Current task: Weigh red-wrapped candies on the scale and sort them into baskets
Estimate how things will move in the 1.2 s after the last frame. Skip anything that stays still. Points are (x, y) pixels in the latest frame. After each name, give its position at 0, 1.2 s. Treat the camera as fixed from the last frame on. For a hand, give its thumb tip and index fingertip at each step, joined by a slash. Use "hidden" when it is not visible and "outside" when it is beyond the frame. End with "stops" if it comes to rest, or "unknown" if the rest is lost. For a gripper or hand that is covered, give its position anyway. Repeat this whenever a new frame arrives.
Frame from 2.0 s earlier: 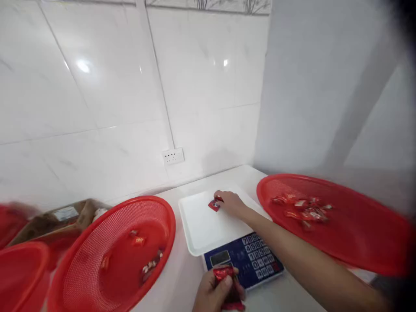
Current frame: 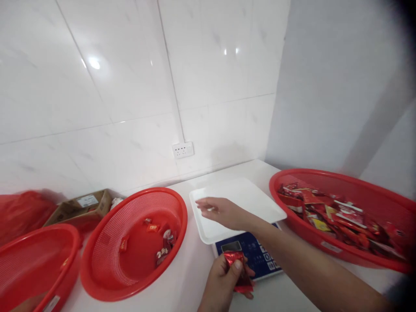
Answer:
shiny red candy packet: (238, 270) (270, 267)
left hand: (239, 258)/(243, 261) (278, 270)/(277, 282)
right hand: (202, 213)/(192, 204) (277, 261)/(284, 286)

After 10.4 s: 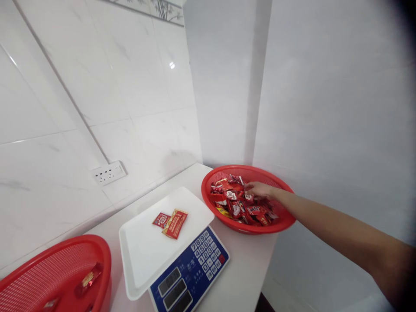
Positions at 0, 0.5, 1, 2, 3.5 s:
dark red candy with white label: (249, 196) (245, 179) (202, 254) (140, 245) (140, 245)
dark red candy with white label: hidden (251, 185) (217, 275) (199, 288) (150, 256)
right hand: (245, 194)/(243, 191) (248, 180)/(245, 177) (216, 251)/(210, 243) (207, 273)/(202, 271) (201, 293)/(196, 288)

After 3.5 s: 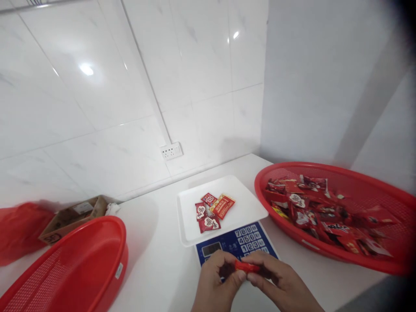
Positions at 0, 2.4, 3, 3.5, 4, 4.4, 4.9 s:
tiny red and yellow candy: (247, 267) (219, 193) stops
right hand: (244, 271)/(238, 264) (204, 222)/(201, 210) (235, 216)/(230, 201) (301, 238)/(290, 223) (300, 237)/(292, 222) (300, 235)/(291, 222) (296, 232)/(286, 219)

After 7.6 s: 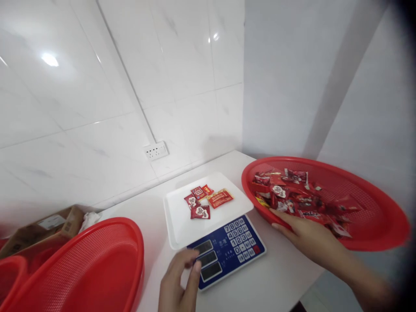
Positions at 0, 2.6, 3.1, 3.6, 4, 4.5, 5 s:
tiny red and yellow candy: (207, 190) (207, 190) (207, 190) (207, 190) (207, 190) (178, 200) hidden

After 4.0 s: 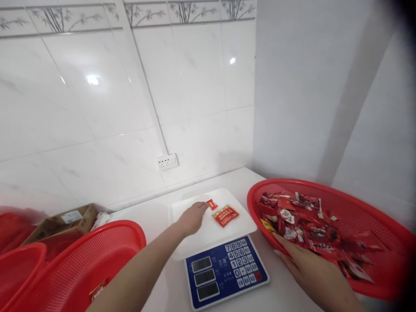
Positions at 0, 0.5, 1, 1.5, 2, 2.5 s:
tiny red and yellow candy: (212, 205) (183, 210) hidden hidden hidden hidden
left hand: (205, 214)/(211, 206) (180, 214)/(188, 211) (162, 235)/(165, 227) (230, 219)/(228, 207) unknown

